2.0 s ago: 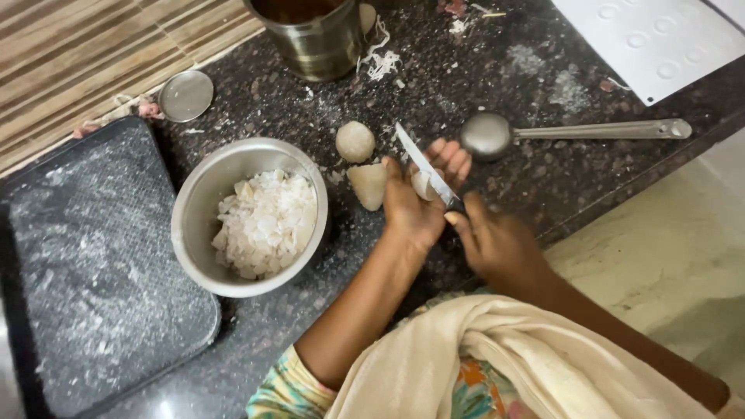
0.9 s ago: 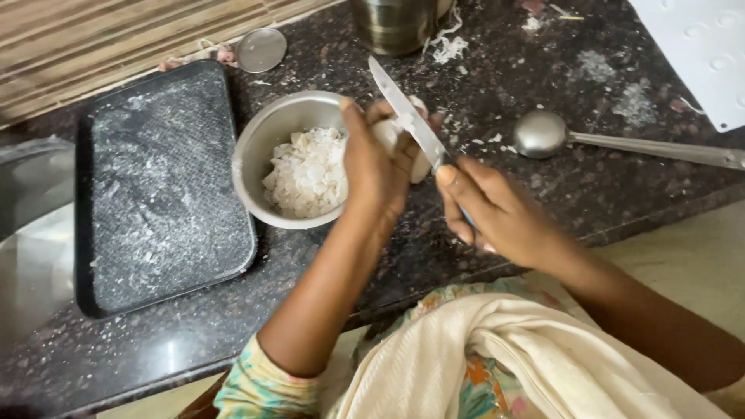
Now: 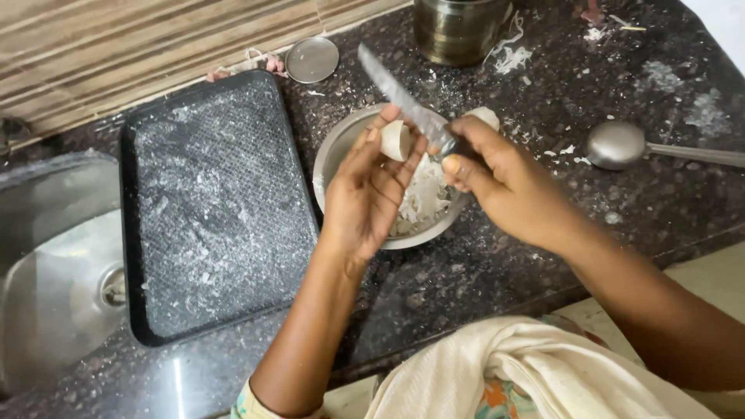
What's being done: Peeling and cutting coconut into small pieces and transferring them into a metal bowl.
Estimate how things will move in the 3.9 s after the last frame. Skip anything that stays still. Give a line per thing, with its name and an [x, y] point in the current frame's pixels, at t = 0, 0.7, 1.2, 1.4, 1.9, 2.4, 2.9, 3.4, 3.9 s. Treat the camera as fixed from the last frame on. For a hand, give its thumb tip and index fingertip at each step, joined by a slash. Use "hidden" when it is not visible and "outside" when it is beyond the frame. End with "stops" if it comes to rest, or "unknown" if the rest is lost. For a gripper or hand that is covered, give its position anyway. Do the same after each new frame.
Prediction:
knife with blue and black handle: [428, 125] [425, 149] [421, 163] [422, 164] [420, 164] [418, 165] [491, 112] [530, 205] [566, 136]
small white coconut piece: [396, 141] [413, 175] [409, 173] [408, 170] [403, 168] [390, 167] [350, 166] [388, 215] [422, 247]
steel bowl of chopped coconut: [390, 177] [390, 177] [390, 177] [390, 177] [390, 177] [390, 177] [390, 177] [394, 173] [399, 193]
left hand: [371, 134]/[398, 109] [408, 177]/[417, 126] [408, 178]/[417, 129] [406, 175]/[414, 130] [400, 174]/[400, 129] [385, 171]/[385, 137] [348, 171]/[346, 138] [377, 206]/[390, 189] [416, 245]/[430, 217]
right hand: [448, 160]/[438, 142] [411, 192]/[435, 163] [410, 190]/[431, 159] [409, 185]/[429, 165] [407, 182]/[442, 205] [417, 181]/[437, 206] [475, 141]/[494, 138] [524, 230]/[533, 218] [532, 177]/[533, 169]

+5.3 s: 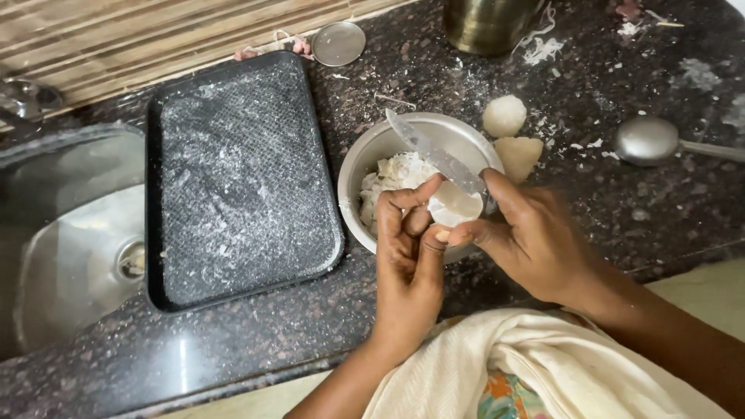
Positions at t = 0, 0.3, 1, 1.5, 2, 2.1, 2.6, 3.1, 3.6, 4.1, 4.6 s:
knife with blue and black handle: [459, 173] [468, 187] [433, 181] [423, 177] [425, 190] [425, 192] [430, 195] [433, 199] [462, 180] [432, 172] [429, 188]
small white coconut piece: [454, 204] [465, 208] [435, 198] [419, 201] [414, 198] [412, 197] [411, 199] [409, 196] [396, 189] [423, 203] [420, 201]
left hand: [442, 222]/[431, 200] [456, 224]/[441, 196] [416, 219]/[411, 198] [405, 217]/[395, 197] [405, 212]/[395, 190] [403, 213]/[394, 190] [399, 216]/[385, 192] [406, 212]/[388, 174] [393, 204]/[396, 169] [414, 213]/[420, 178] [406, 204]/[418, 175]
right hand: [452, 230]/[476, 199] [468, 224]/[476, 211] [442, 210]/[442, 215] [426, 200]/[421, 199] [427, 209]/[426, 222] [428, 211]/[426, 224] [432, 211]/[431, 238] [438, 219]/[452, 220] [465, 196]/[491, 199] [420, 221]/[430, 192] [418, 220]/[435, 188]

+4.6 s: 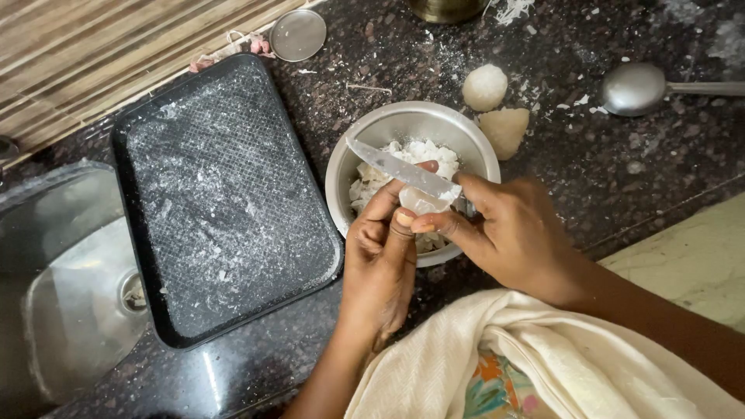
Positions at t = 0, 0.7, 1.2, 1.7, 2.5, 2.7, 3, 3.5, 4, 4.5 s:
small white coconut piece: [424, 200] [424, 196] [416, 198] [388, 187] [427, 214] [425, 217] [423, 211] [421, 209] stops
left hand: [409, 208]/[416, 171] [415, 211]/[409, 173] [413, 214]/[395, 176] [376, 205]/[375, 172] [424, 229]/[417, 191] [425, 231]/[415, 197] [420, 225]/[416, 192] [417, 217]/[423, 194] [421, 223]/[415, 191] [430, 221]/[414, 188]
right hand: [425, 221]/[436, 182] [432, 212]/[455, 204] [433, 212]/[434, 208] [427, 222]/[443, 233] [432, 244]/[429, 204] [432, 239]/[433, 214] [430, 229]/[427, 219] [431, 227]/[431, 220] [434, 228]/[432, 233] [440, 211]/[435, 233]

